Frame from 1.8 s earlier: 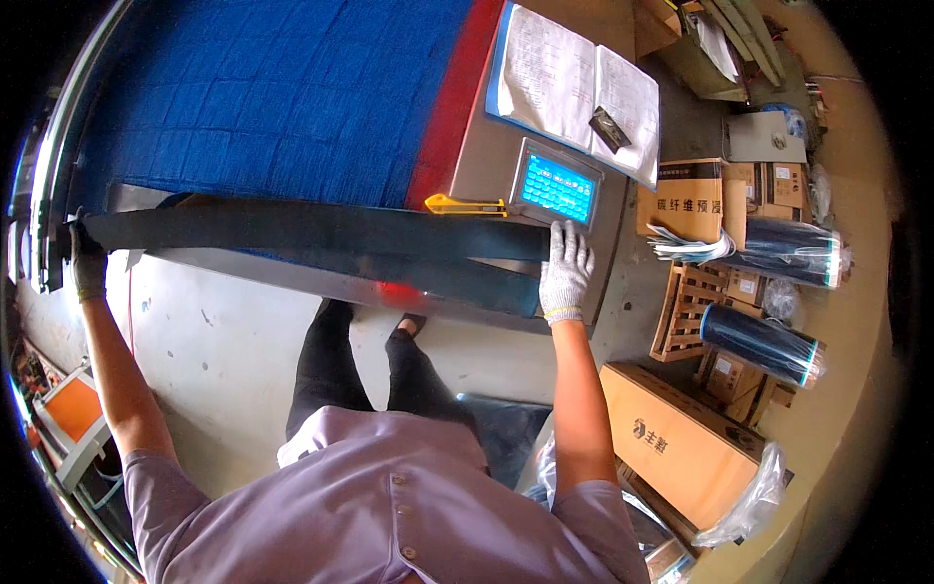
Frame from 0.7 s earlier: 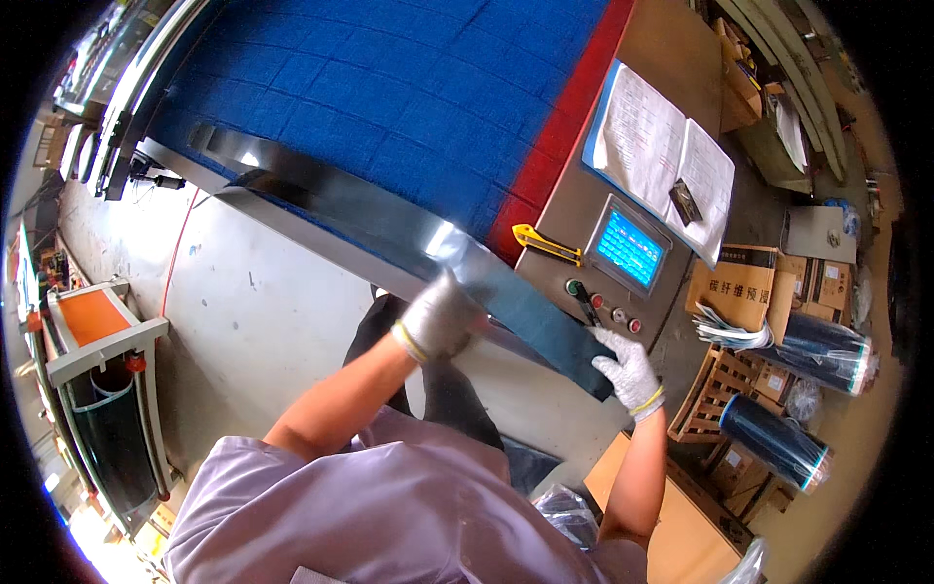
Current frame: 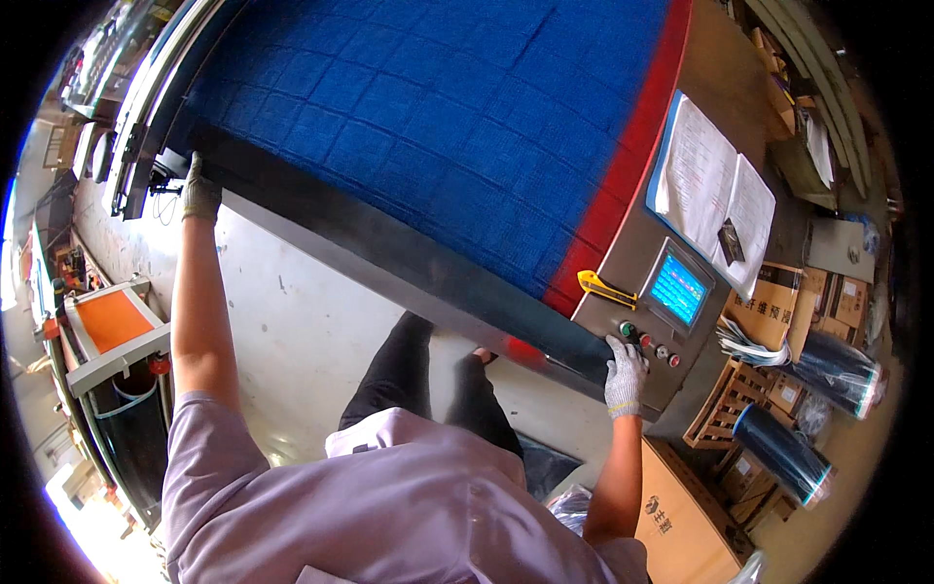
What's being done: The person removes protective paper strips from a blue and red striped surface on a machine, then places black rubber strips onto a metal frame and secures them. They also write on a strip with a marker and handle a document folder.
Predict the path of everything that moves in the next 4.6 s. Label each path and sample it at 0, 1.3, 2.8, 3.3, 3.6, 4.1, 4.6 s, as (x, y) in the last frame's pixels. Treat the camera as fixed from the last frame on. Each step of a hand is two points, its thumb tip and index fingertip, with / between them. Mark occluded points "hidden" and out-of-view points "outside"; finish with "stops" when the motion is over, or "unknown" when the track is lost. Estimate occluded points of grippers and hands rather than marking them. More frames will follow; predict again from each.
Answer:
long black strip: (397, 251) (525, 317) stops
black marker pen: hidden (645, 324) (585, 379) stops
left hand: (203, 154)/(213, 145) (584, 298)/(604, 275) (540, 391)/(553, 373) stops
right hand: (612, 365)/(612, 341) (653, 337)/(661, 331) (578, 366)/(587, 361) stops

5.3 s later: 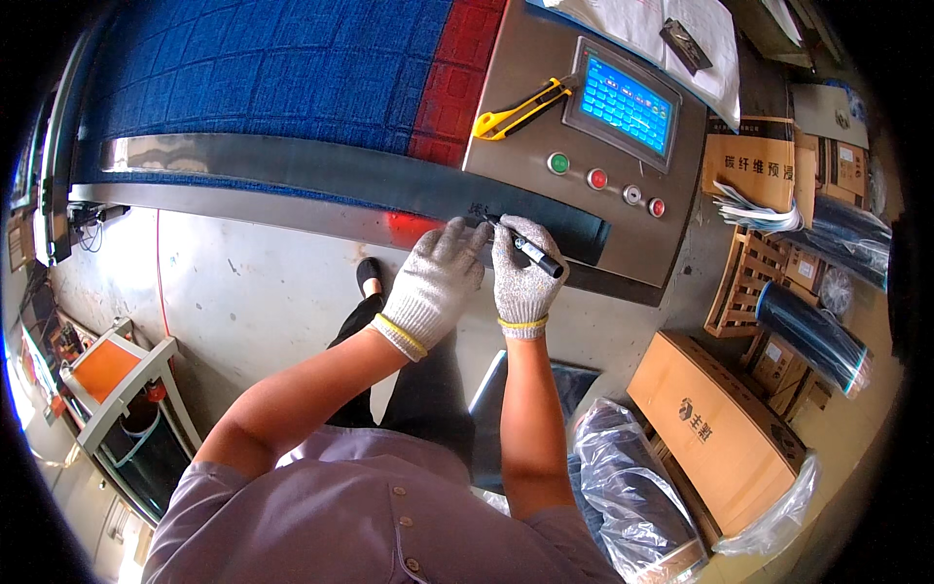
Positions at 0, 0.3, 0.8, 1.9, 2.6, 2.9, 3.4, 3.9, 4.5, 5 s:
black marker pen: (528, 248) (535, 246) (535, 250) (552, 250) (560, 253) (556, 254) (568, 257) (576, 262) (579, 263) (586, 265)
left hand: (471, 284)/(479, 252) (471, 283)/(475, 253) (477, 282)/(472, 261) (469, 283)/(481, 242) (475, 286)/(466, 266) (469, 285)/(467, 264) (503, 292)/(508, 265) stops
right hand: (502, 228)/(510, 223) (508, 226)/(516, 222) (510, 228)/(516, 224) (524, 232)/(532, 228) (533, 233)/(540, 230) (532, 234)/(539, 231) (543, 238)/(552, 234) (552, 241)/(560, 237) (554, 241)/(560, 237) (563, 243)/(570, 239)

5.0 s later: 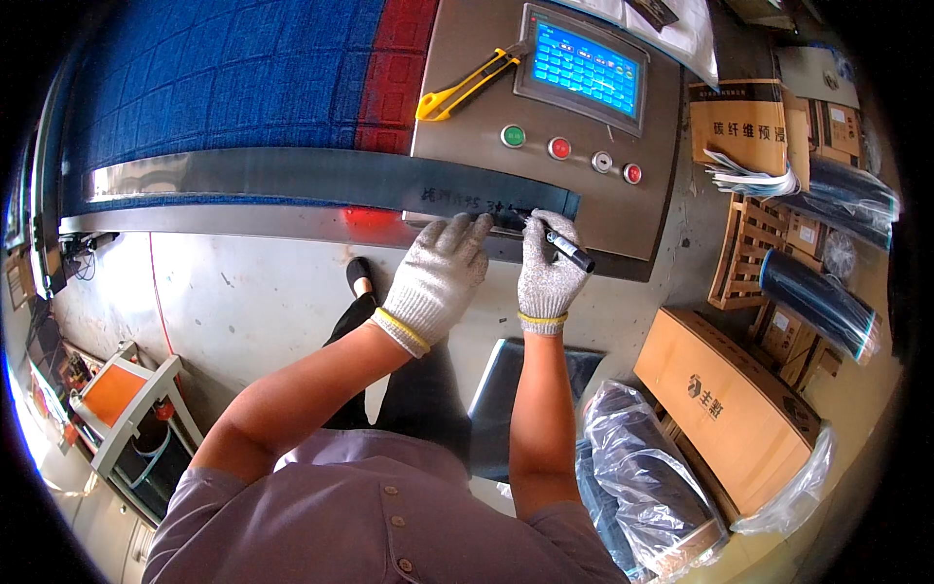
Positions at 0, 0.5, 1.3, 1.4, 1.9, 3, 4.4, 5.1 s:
long black strip: (324, 172) (324, 172) (324, 172) (324, 172) (324, 172) (324, 172) (254, 211) (187, 419)
black marker pen: (559, 242) (558, 245) (570, 250) (574, 253) (563, 291) (563, 119) (563, 119) hidden
left hand: (474, 275)/(475, 257) (475, 274)/(475, 257) (476, 275)/(472, 258) (479, 275)/(474, 257) (507, 314)/(496, 283) (520, 118)/(517, 85) (139, 215)/(148, 171) (126, 423)/(126, 400)
right hand: (532, 221)/(539, 217) (530, 223)/(535, 219) (543, 230)/(545, 227) (549, 235)/(552, 230) (537, 291)/(544, 280) (590, 193)/(606, 166) (483, 305)/(497, 248) (143, 410)/(116, 357)

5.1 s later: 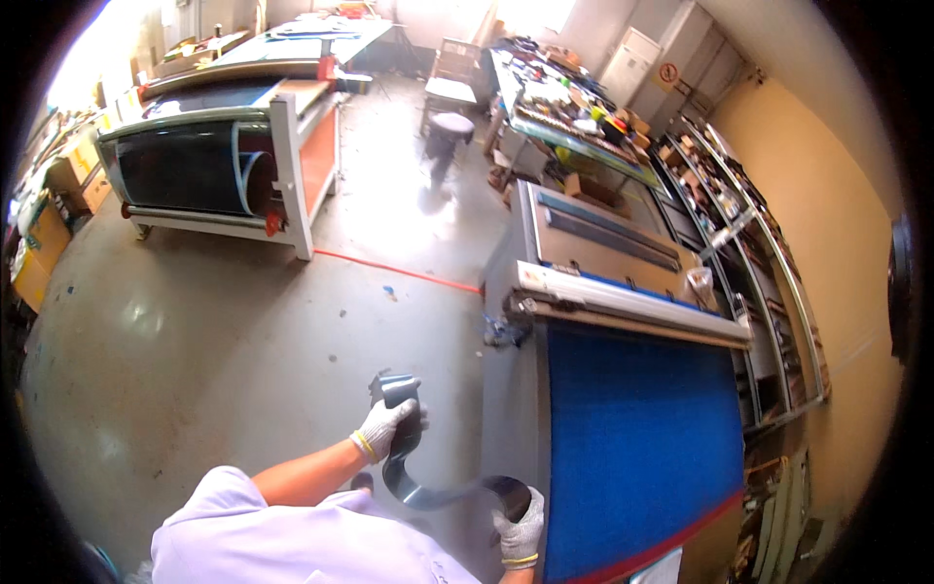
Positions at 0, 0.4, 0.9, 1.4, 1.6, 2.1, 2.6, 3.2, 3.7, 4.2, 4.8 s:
long black strip: (420, 493) (380, 353) (405, 204) (453, 143) (479, 143) (529, 158) (547, 173) (601, 200) (609, 217) (598, 249) hidden
left hand: (415, 402)/(417, 385) (359, 269)/(361, 259) (376, 147)/(375, 145) (454, 111)/(457, 114) (485, 108)/(490, 113) (552, 134)/(558, 141) (591, 172)/(592, 180) (653, 202)/(654, 208) (657, 224)/(660, 230) (647, 244)/(657, 242) (596, 225)/(603, 238)
right hand: (488, 510)/(521, 487) (460, 326)/(478, 302) (458, 201)/(466, 187) (477, 173)/(497, 175) (492, 173)/(514, 185) (498, 180)/(514, 196) (486, 164)/(497, 181) (520, 186)/(526, 203) (519, 194)/(524, 207) (532, 204)/(537, 223) (534, 198)/(541, 211)

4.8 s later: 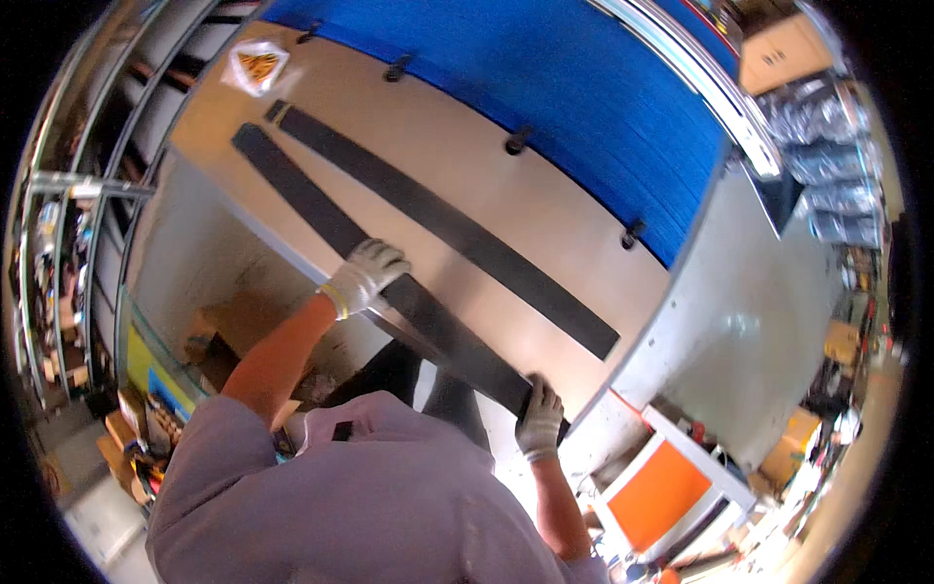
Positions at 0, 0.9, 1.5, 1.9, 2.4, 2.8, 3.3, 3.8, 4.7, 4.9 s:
stack of black strips: (391, 282) (427, 279) (438, 282) (451, 295) (451, 290) (453, 281) (453, 277) (407, 249) (399, 230) (390, 251)
left hand: (387, 303)/(406, 265) (368, 256)/(382, 227) (515, 353)/(549, 318) (522, 356)/(536, 329) (525, 349)/(541, 328) (535, 337)/(543, 321) (465, 290)/(474, 266) (280, 188)/(285, 171) (238, 176)/(242, 157) (236, 169)/(239, 152)
right hand: (529, 403)/(540, 371) (550, 367)/(557, 356) (557, 359)/(575, 340) (569, 373)/(609, 367) (588, 357)/(597, 339) (616, 374)/(603, 342) (576, 378)/(579, 365) (594, 394)/(602, 379) (611, 397)/(627, 386) (608, 400)/(619, 385)

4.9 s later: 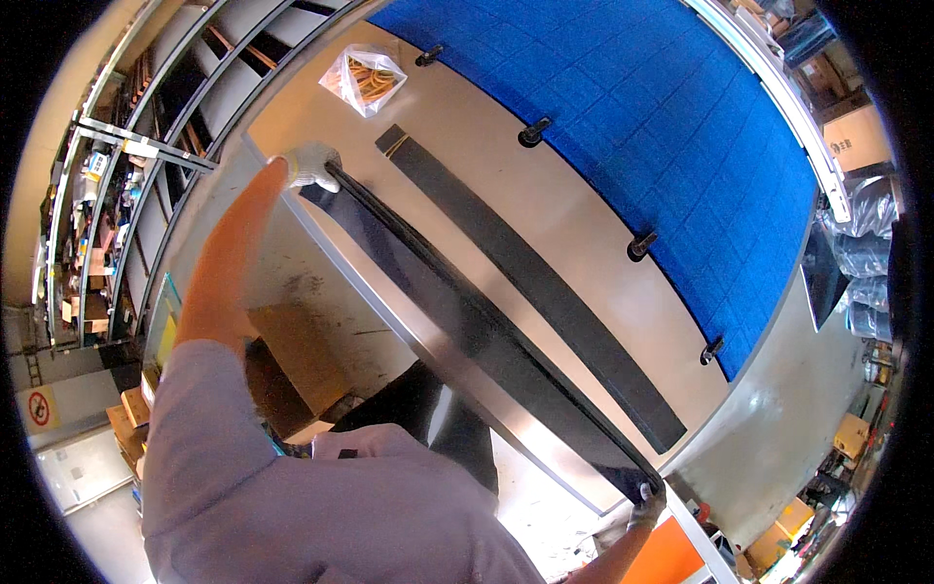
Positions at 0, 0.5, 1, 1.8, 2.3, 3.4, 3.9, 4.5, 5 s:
stack of black strips: (485, 321) (481, 327) (470, 306) (382, 205) (402, 246) (413, 244) (410, 243) (400, 242) (433, 282)
yellow rubber band: hidden hidden hidden hidden hidden hidden (386, 80) (393, 101) (431, 190)
left hand: (329, 192)/(334, 172) (336, 191)/(334, 172) (345, 189)/(348, 181) (380, 189)/(389, 178) (394, 207)/(411, 193) (392, 191)/(396, 183) (387, 185)/(393, 179) (395, 181)/(401, 174) (466, 212)/(474, 205)
right hand: (642, 486)/(654, 474) (643, 478)/(649, 467) (622, 403)/(657, 401) (381, 232)/(397, 179) (360, 204)/(358, 172) (398, 90)/(393, 83) (389, 77)/(387, 71) (393, 109)/(390, 101) (445, 193)/(431, 165)

